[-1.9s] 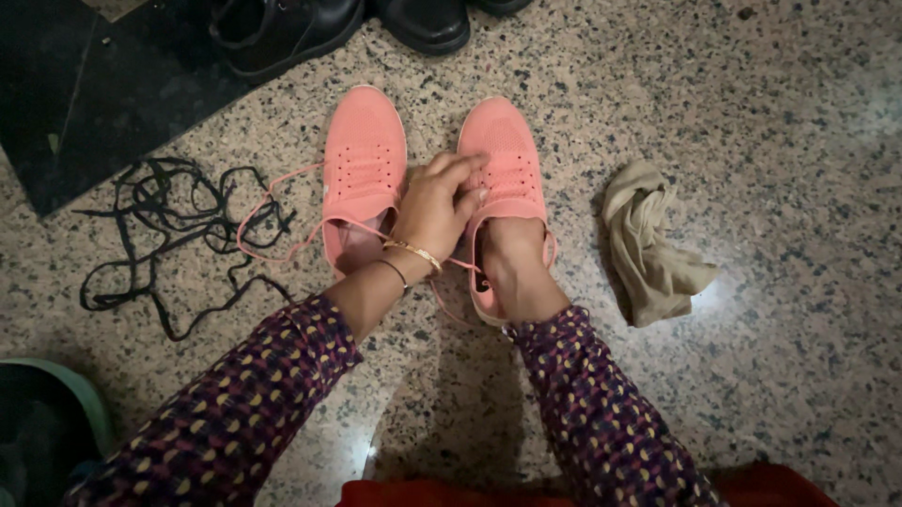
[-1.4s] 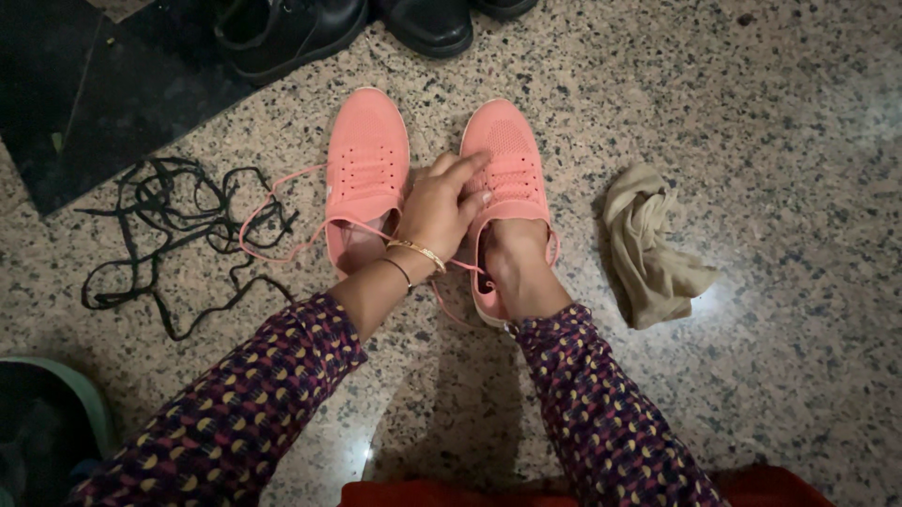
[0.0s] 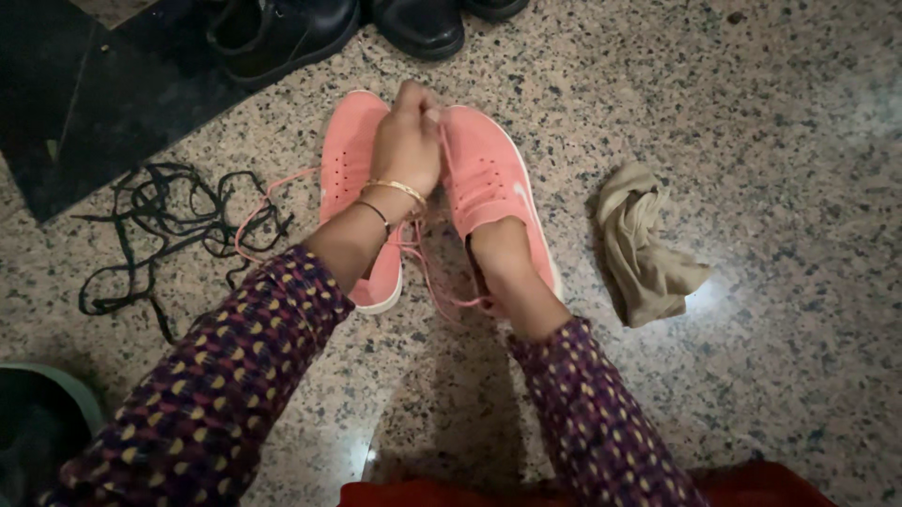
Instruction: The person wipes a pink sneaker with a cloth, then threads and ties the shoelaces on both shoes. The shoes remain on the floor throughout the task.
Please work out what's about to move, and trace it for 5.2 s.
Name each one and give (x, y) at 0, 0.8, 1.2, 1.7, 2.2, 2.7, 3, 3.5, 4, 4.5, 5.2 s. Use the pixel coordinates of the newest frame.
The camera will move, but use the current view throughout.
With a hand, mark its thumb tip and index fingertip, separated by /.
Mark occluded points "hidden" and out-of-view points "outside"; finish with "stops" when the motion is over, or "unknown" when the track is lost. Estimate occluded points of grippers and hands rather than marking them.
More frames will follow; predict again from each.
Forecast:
pink sneaker: (489, 197) (484, 263) (480, 253) (480, 253) (480, 253) (472, 219) (458, 206) (458, 206) (460, 217) (464, 213) (471, 224)
pink shoelace: (447, 162) (431, 171) (512, 315) (659, 228) (672, 205) (558, 210) (496, 233) (501, 235) (557, 252) (520, 279) (560, 261)
left hand: (433, 111)/(430, 108) (373, 71)/(375, 67) outside outside (487, 98)/(487, 84) (463, 243)/(456, 204) (484, 232)/(491, 229) (499, 280)/(492, 254) (448, 235)/(442, 232) (449, 236)/(445, 233) (463, 259)/(456, 253)
right hand: (502, 187)/(483, 178) (501, 316)/(482, 273) (562, 301)/(559, 263) outside outside/(893, 211) (552, 236)/(549, 240) (499, 261)/(496, 266) (523, 233)/(512, 218) (469, 258)/(457, 253) (448, 231)/(431, 220) (463, 217)/(456, 207)

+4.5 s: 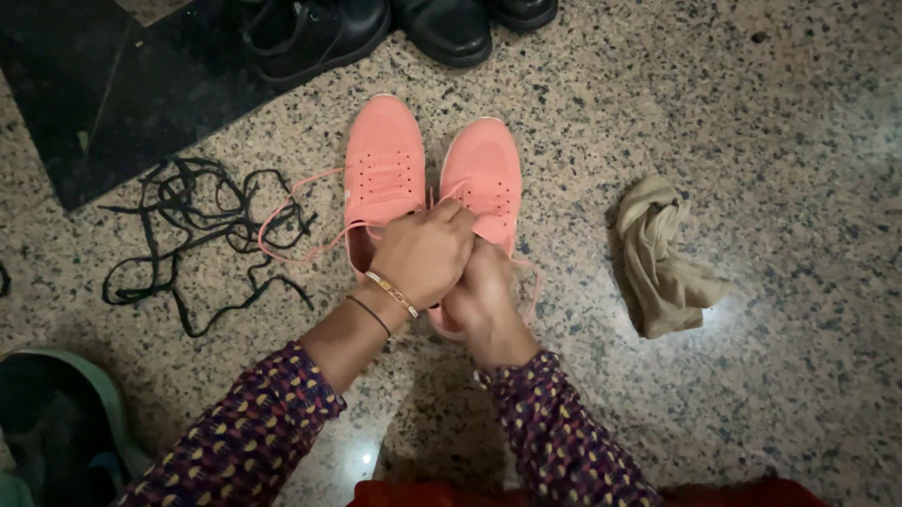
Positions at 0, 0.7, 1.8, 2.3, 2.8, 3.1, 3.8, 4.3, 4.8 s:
pink sneaker: (483, 214) (489, 226) (490, 229) (485, 234) (485, 235) (485, 237) (490, 237) (492, 246) (490, 251)
pink shoelace: (534, 282) (574, 264) (576, 264) (576, 261) (575, 263) (578, 263) (582, 267) (588, 282) (467, 207)
left hand: (467, 237)/(463, 234) (481, 260)/(473, 255) (484, 261)/(474, 258) (444, 228)/(445, 198) (447, 235)/(455, 192) (445, 239)/(450, 185) (443, 232)/(435, 163) (446, 210)/(450, 157) (471, 211)/(470, 205)
right hand: (464, 231)/(447, 220) (478, 217)/(470, 207) (478, 223)/(465, 209) (481, 206)/(461, 189) (474, 218)/(458, 200) (476, 215)/(454, 199) (476, 212)/(451, 195) (480, 228)/(462, 210) (476, 238)/(462, 223)

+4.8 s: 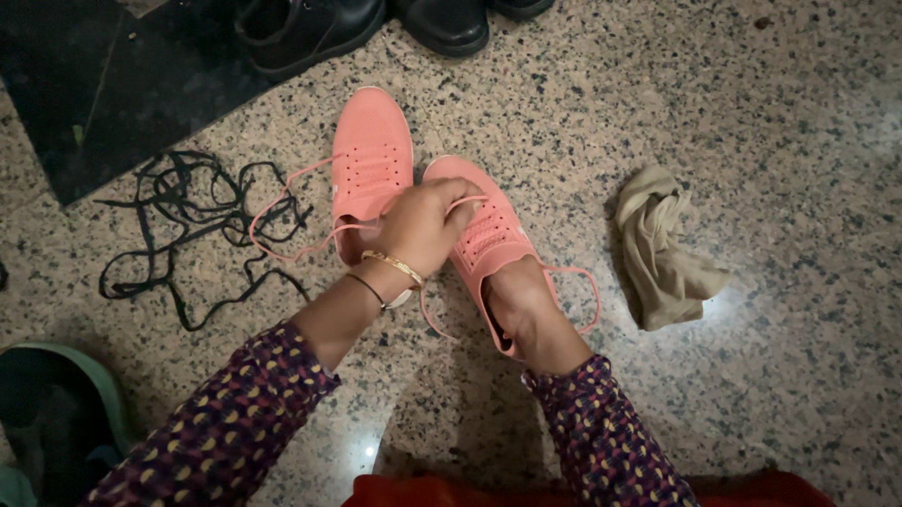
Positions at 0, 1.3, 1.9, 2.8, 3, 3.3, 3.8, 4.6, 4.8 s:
pink sneaker: (495, 245) (499, 249) (506, 258) (515, 247) stops
pink shoelace: (472, 200) (464, 205) (486, 196) (471, 181) (613, 297) (616, 291) stops
left hand: (475, 204)/(474, 198) (475, 230)/(472, 202) (461, 214)/(462, 202) (459, 205)/(454, 166) (479, 237)/(480, 183) (498, 259)/(485, 202) (517, 283)/(480, 203) (504, 305)/(490, 206) (503, 287)/(485, 207)
right hand: (481, 232)/(467, 215) (497, 241)/(475, 225) (512, 267)/(493, 258) (516, 249)/(500, 234) (517, 244)/(499, 232) (505, 258)/(497, 249) (506, 254)/(492, 239) (502, 245)/(487, 223) (500, 252)/(485, 234)

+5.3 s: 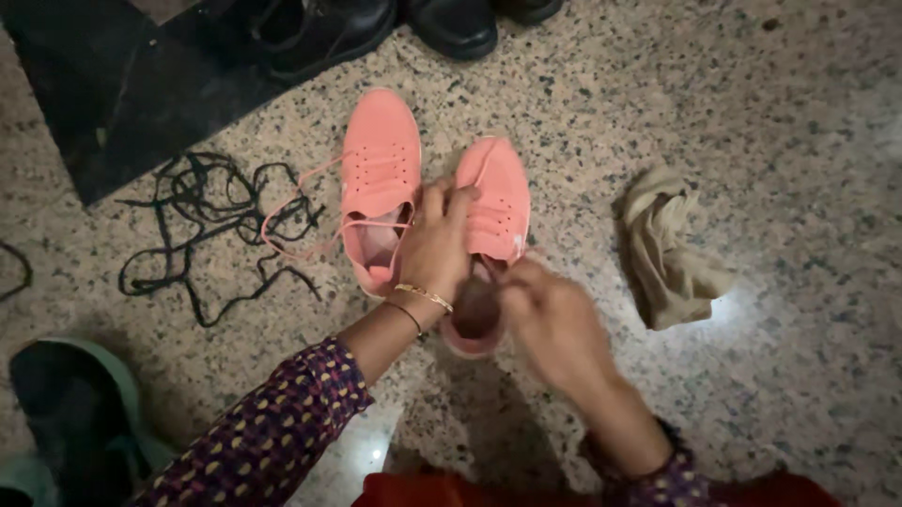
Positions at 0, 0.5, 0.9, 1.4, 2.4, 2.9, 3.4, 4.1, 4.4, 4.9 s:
pink sneaker: (489, 239) (478, 230) (485, 235) (472, 217) (466, 229) (466, 237) (462, 247) (467, 248) stops
pink shoelace: (496, 270) (565, 256) (764, 243) (571, 214) (537, 311) (535, 313) (534, 318) (591, 249) stops
left hand: (456, 234)/(472, 195) (450, 226)/(459, 174) (451, 222)/(461, 176) (498, 268)/(501, 196) (483, 252)/(484, 262) (473, 255)/(475, 270) (464, 257)/(460, 275) (465, 238)/(474, 234) (467, 239)/(481, 232) (464, 234)/(472, 224)
right hand: (513, 291)/(510, 293) (617, 304)/(613, 320) outside/(901, 261) (621, 228)/(608, 234) (556, 199)/(537, 200) (519, 198)/(518, 190) (507, 213)/(500, 203) (504, 224)/(502, 210) (500, 229)/(501, 214) (501, 235)/(502, 224)

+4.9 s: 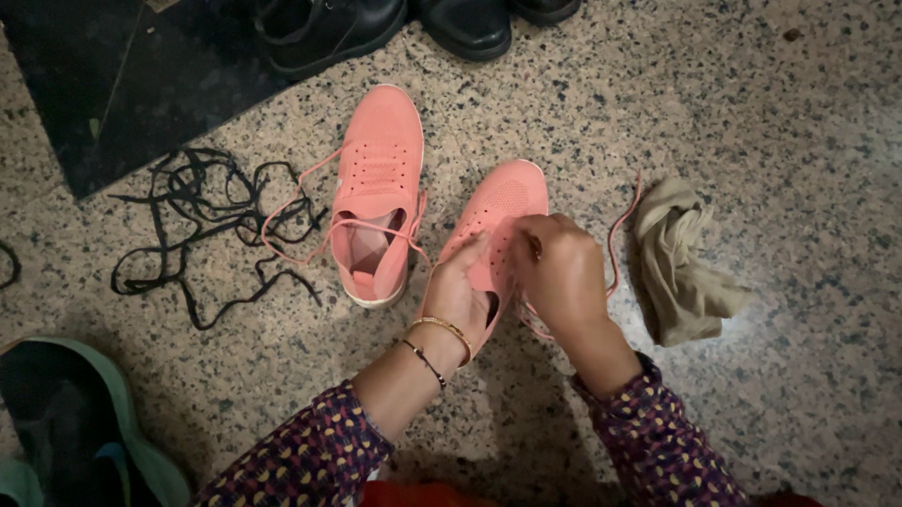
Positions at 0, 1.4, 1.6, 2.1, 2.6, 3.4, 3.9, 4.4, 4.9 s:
pink shoelace: (613, 256) (614, 253) (613, 248) (618, 262) (620, 262) (621, 259) (620, 256) (617, 264) (621, 236)
left hand: (480, 235)/(488, 224) (478, 230)/(497, 211) (483, 229)/(498, 209) (491, 227)/(500, 220) (491, 235)/(500, 231) (497, 239)/(511, 230) (479, 289)/(490, 279) (490, 265)/(508, 251) (484, 268)/(491, 270)
right hand: (519, 238)/(520, 227) (526, 248)/(528, 239) (529, 244)/(534, 230) (524, 254)/(531, 246) (520, 251)/(536, 251) (527, 256)/(544, 249) (533, 272)/(544, 249) (495, 304)/(529, 247) (512, 284)/(520, 274)

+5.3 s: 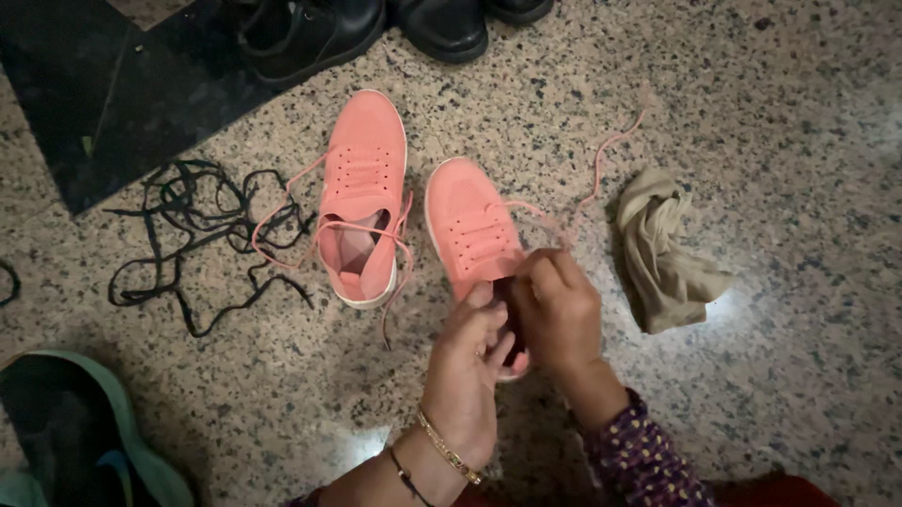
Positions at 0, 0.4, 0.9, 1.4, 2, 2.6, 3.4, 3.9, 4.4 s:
pink sneaker: (478, 256) (501, 257) (501, 258) (501, 257) (507, 250) (514, 237) (502, 232) (500, 248) (503, 248)
pink shoelace: (567, 225) (586, 232) (585, 232) (575, 219) (575, 219) (575, 207) (569, 213) (560, 220) (563, 219)
left hand: (489, 314)/(493, 292) (483, 299)/(496, 286) (499, 317)/(493, 288) (481, 272)/(473, 264) (480, 282)/(478, 271) (509, 297)/(515, 270) (518, 296)/(513, 277) (465, 224)/(471, 199) (467, 229)/(474, 204)
right hand: (519, 278)/(526, 274) (511, 306)/(510, 279) (513, 304)/(514, 288) (503, 331)/(512, 314) (490, 314)/(492, 278) (497, 270)/(487, 254) (502, 269)/(489, 249) (499, 226)/(488, 207) (497, 227)/(486, 210)

